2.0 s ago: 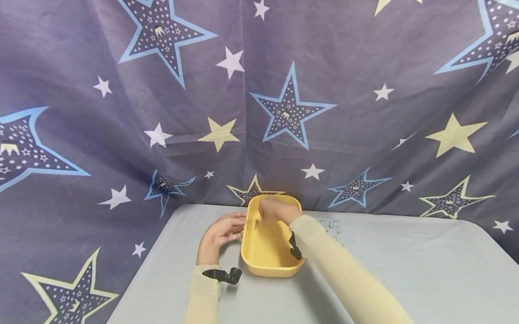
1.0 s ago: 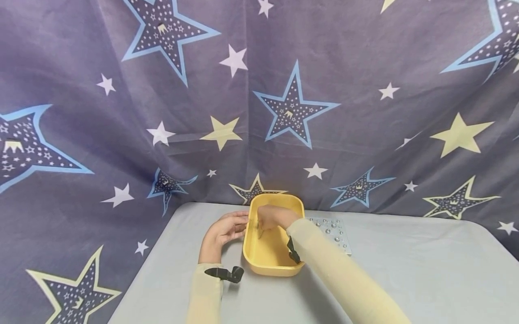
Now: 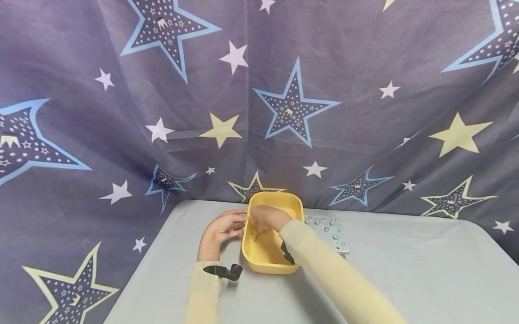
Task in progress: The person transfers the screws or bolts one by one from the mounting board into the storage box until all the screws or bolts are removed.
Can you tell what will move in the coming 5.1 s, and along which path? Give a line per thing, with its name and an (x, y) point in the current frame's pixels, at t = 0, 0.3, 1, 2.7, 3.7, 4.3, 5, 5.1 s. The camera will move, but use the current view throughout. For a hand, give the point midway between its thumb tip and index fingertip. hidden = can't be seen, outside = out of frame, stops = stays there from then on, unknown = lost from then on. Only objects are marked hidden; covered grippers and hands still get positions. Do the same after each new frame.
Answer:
right hand: (257, 225) (257, 226) (257, 225) (258, 226) (276, 208) (320, 219) (327, 233) (327, 233)

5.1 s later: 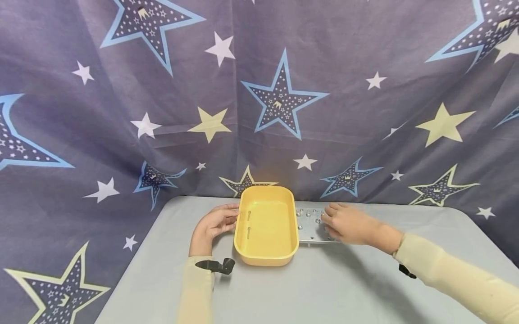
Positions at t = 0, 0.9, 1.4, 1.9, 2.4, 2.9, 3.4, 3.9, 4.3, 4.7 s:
right hand: (318, 225) (324, 232) stops

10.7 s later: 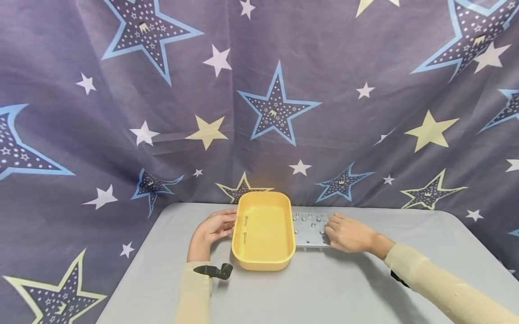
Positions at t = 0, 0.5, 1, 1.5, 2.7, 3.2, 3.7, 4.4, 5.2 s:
silver bolt: hidden hidden hidden hidden (317, 219) (302, 205) (284, 199) (263, 190) (257, 196)
right hand: (323, 236) (323, 235) (325, 233) (325, 230) (311, 204) (300, 196) (282, 191) (262, 185) (257, 190)

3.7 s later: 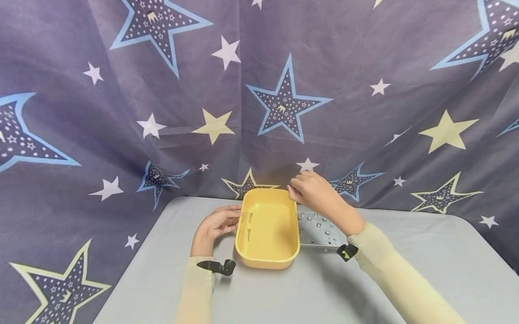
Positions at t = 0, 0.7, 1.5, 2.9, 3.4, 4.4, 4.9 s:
silver bolt: (290, 197) (269, 187) (263, 194) (258, 209) (258, 214) (256, 220) (256, 218)
right hand: (288, 189) (268, 182) (263, 188) (258, 202) (257, 208) (255, 211) (253, 210)

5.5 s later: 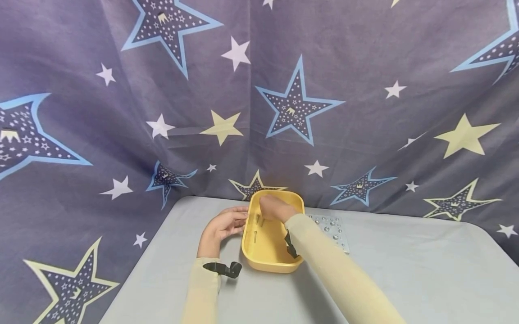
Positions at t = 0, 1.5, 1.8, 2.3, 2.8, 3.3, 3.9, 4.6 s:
right hand: (259, 211) (260, 211) (260, 211) (264, 211) (269, 205) (301, 208) (328, 220) (332, 228)

